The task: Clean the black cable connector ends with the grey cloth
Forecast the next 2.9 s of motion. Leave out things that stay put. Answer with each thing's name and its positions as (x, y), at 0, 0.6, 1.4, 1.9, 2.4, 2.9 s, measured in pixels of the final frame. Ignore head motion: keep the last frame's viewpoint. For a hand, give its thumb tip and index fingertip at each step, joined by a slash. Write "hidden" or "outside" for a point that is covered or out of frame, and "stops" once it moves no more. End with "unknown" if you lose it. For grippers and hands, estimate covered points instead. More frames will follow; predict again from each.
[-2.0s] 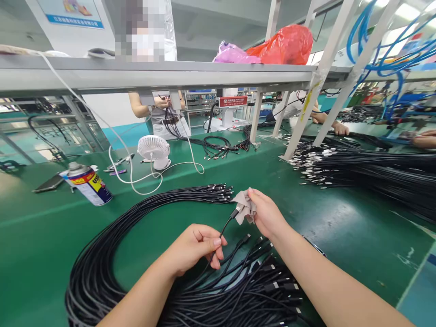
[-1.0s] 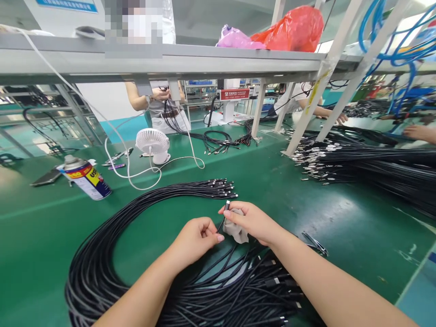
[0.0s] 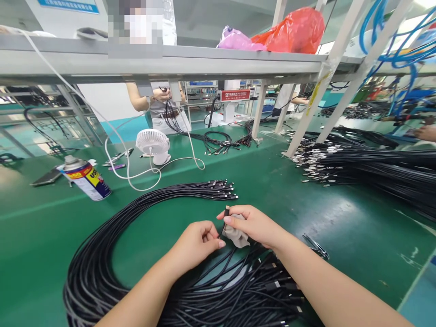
grey cloth: (236, 233) (258, 199) (270, 198) (270, 198) (270, 198) hidden
large bundle of black cables: (89, 259) (89, 259) (45, 294) (65, 283) (29, 323) outside
single black cable: (224, 223) (238, 242) hidden hidden hidden hidden
left hand: (224, 242)/(215, 243) (237, 265)/(242, 260) outside/(183, 284) outside/(187, 295) outside/(183, 305) outside/(173, 326)
right hand: (220, 219)/(216, 220) (251, 180)/(251, 192) (206, 221)/(199, 192) (173, 198)/(177, 192) (176, 203)/(179, 194) (176, 194)/(176, 185)

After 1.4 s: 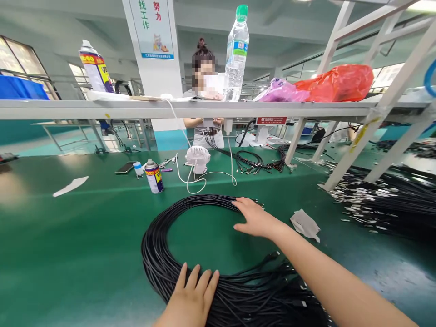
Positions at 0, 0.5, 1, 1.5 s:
large bundle of black cables: (155, 241) (153, 241) (146, 254) (131, 244)
left hand: (197, 306)/(219, 275) outside/(217, 288) outside/(218, 292) outside/(209, 305)
right hand: (239, 231)/(235, 205) (212, 204)/(215, 200) (216, 209)/(218, 202) (230, 202)/(229, 195)

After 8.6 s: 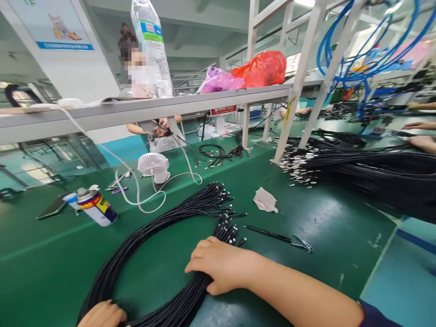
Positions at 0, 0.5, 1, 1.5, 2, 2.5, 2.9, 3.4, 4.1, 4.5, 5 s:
large bundle of black cables: (109, 272) (107, 285) (105, 300) (95, 304) (88, 319) (87, 324) (91, 319) (86, 323) (86, 319) (90, 316) (95, 311)
right hand: (206, 289)/(192, 273) (254, 228)/(253, 226) (237, 236)/(230, 229) (214, 272)/(207, 261) (215, 268)/(214, 264) (219, 281)/(212, 280) (220, 288)/(208, 279) (208, 313)/(197, 301) (206, 311)/(190, 300) (219, 278)/(212, 275) (223, 281)/(212, 276)

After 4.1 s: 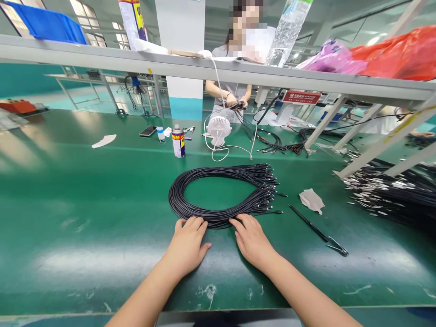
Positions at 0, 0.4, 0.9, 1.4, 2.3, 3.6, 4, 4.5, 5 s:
small bunch of black cables: hidden hidden hidden hidden hidden (217, 234) (228, 256) (242, 255) (238, 253)
left hand: (207, 242)/(209, 226) (217, 237)/(211, 230) (214, 230)/(212, 231) (214, 235)/(214, 229) (211, 244)/(211, 226) (230, 242)/(224, 234) (219, 257)/(213, 257) (241, 261)/(246, 233) (253, 271)/(273, 253)
right hand: (239, 231)/(230, 221) (252, 222)/(247, 218) (255, 225)/(247, 218) (220, 219)/(219, 208) (215, 227)/(210, 219) (217, 216)/(205, 210) (218, 212)/(204, 207) (215, 217)/(205, 212) (215, 219)/(206, 215)

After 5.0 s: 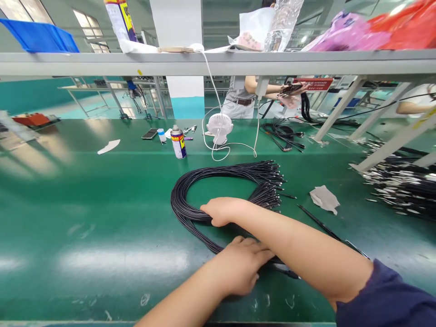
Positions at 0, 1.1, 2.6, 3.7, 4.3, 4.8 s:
small bunch of black cables: (242, 257) (236, 256) (234, 253) (236, 247) stops
left hand: (258, 279)/(279, 259) (196, 244)/(197, 233) (197, 239)/(196, 240) (196, 220)/(204, 213) (189, 224)/(197, 223) (201, 224)/(212, 213)
right hand: (216, 222)/(207, 217) (213, 222)/(206, 217) (212, 238)/(211, 226) (215, 232)/(209, 217) (263, 235)/(240, 210) (265, 222)/(252, 215)

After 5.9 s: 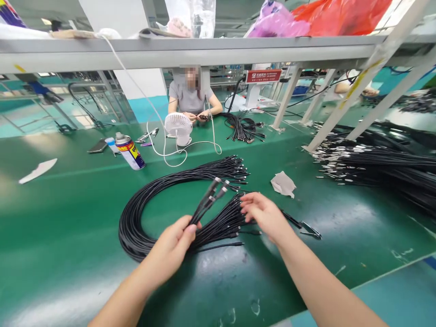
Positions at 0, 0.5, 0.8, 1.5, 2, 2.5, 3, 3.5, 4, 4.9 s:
left hand: (199, 229)/(202, 234) (212, 229)/(210, 235) (207, 216)/(213, 221) (210, 217)/(214, 221) (215, 222)/(213, 226) (220, 226)/(221, 226) (217, 223)/(216, 228) (214, 224)/(214, 222) (210, 221)/(212, 214) (209, 215)/(214, 211)
right hand: (244, 202)/(240, 199) (194, 209)/(187, 210) (201, 209)/(192, 213) (204, 210)/(208, 205) (204, 213)/(206, 214) (205, 210)/(208, 220) (210, 204)/(210, 214) (229, 192)/(226, 206) (219, 197)/(221, 186) (213, 201)/(207, 193)

